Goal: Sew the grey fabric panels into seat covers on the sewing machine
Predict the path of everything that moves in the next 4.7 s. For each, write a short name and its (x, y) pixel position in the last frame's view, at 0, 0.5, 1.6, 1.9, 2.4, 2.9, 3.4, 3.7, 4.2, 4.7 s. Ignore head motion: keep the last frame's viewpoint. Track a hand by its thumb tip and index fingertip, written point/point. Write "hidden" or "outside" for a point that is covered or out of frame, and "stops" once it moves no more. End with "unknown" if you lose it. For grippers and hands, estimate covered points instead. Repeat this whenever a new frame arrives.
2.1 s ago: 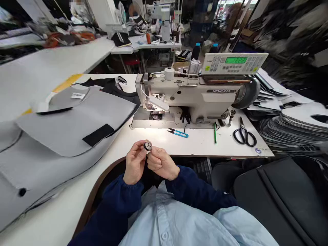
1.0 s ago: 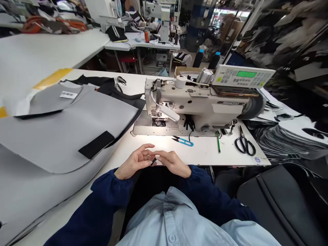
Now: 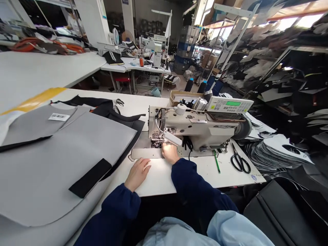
blue thread snips: (185, 162) (185, 162) (185, 162) (185, 162) (185, 162) (185, 162) (185, 162) (182, 161) (160, 165) (148, 147)
left hand: (149, 165)/(150, 163) (156, 150)/(156, 144) (157, 150)/(159, 146) (149, 150)/(150, 153) (149, 149)/(150, 152) (144, 142)/(146, 142) (142, 140)/(144, 141) (140, 138)/(141, 139) stops
right hand: (165, 148)/(164, 146) (163, 147)/(159, 146) (163, 161)/(160, 160) (165, 151)/(158, 144) unknown

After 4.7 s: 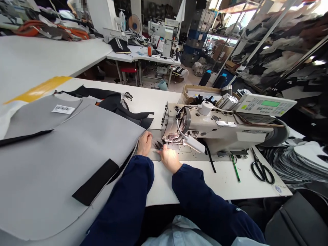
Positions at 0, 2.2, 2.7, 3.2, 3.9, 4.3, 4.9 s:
blue thread snips: (159, 146) (187, 152) hidden hidden hidden hidden hidden
stack of black seat panels with grey backing: (297, 224) (297, 224) (297, 224) outside outside outside outside
right hand: (160, 151)/(163, 150) (216, 222)/(213, 224) unknown

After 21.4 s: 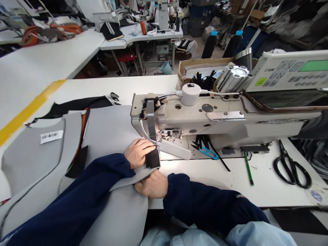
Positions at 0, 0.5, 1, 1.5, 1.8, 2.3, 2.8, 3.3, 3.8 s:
grey fabric panel with black tabs: (112, 140) (114, 131) (113, 128) (113, 134) (113, 131) (115, 125) (115, 124) (110, 131) hidden
grey seat cover with barcode label: (54, 179) (53, 175) (39, 170) (59, 182) (61, 180) (62, 177) (66, 173) (83, 208) (87, 201)
left hand: (147, 151)/(156, 149) (146, 147)/(154, 146) (136, 159)/(151, 154) (140, 167)/(153, 161) (142, 165)/(153, 158) (147, 149)/(151, 148) (147, 159)/(150, 157) (98, 183)/(89, 184) unknown
right hand: (138, 182)/(141, 185) (152, 191)/(140, 175) (121, 180)/(132, 169) (148, 184)/(149, 182) (150, 179)/(151, 179) (152, 162)/(151, 161) (160, 159)/(154, 157) (163, 158)/(158, 161) (136, 241)/(133, 234)

